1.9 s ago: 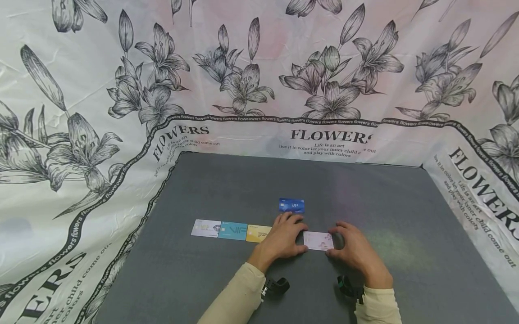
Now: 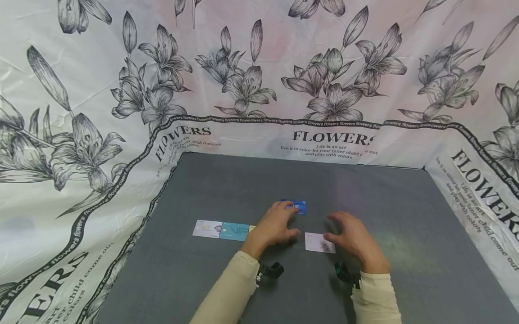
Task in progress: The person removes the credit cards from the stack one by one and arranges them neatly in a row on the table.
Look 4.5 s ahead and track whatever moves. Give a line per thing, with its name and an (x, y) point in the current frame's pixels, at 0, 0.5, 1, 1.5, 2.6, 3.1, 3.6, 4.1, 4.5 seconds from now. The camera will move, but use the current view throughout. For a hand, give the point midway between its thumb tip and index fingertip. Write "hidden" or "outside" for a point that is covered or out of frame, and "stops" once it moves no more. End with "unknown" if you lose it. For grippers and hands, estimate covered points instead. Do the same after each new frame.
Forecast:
dark blue VIP card: (294, 207) (294, 207) (294, 207) (294, 207) (293, 208) (295, 205) (314, 210) (328, 219) (333, 223)
left hand: (303, 220) (294, 208) (288, 202) (287, 202) (288, 204) (290, 202) (307, 207) (321, 215) unknown
right hand: (328, 225) (322, 216) (317, 208) (311, 207) (306, 207) (309, 204) (327, 208) (341, 218) (346, 221)

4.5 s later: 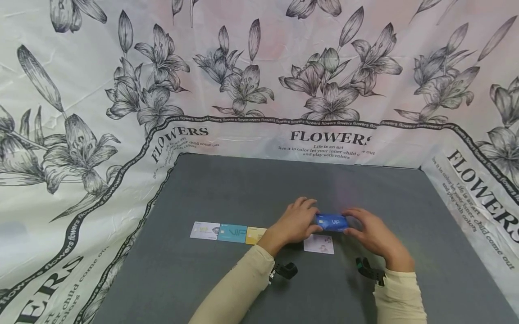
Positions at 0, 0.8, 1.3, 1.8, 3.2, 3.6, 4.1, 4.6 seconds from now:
dark blue VIP card: (332, 223) (339, 230) (346, 235) (350, 242) (348, 248) stops
right hand: (344, 221) (353, 229) (360, 234) (363, 240) (362, 246) (362, 244) (363, 238) (368, 222)

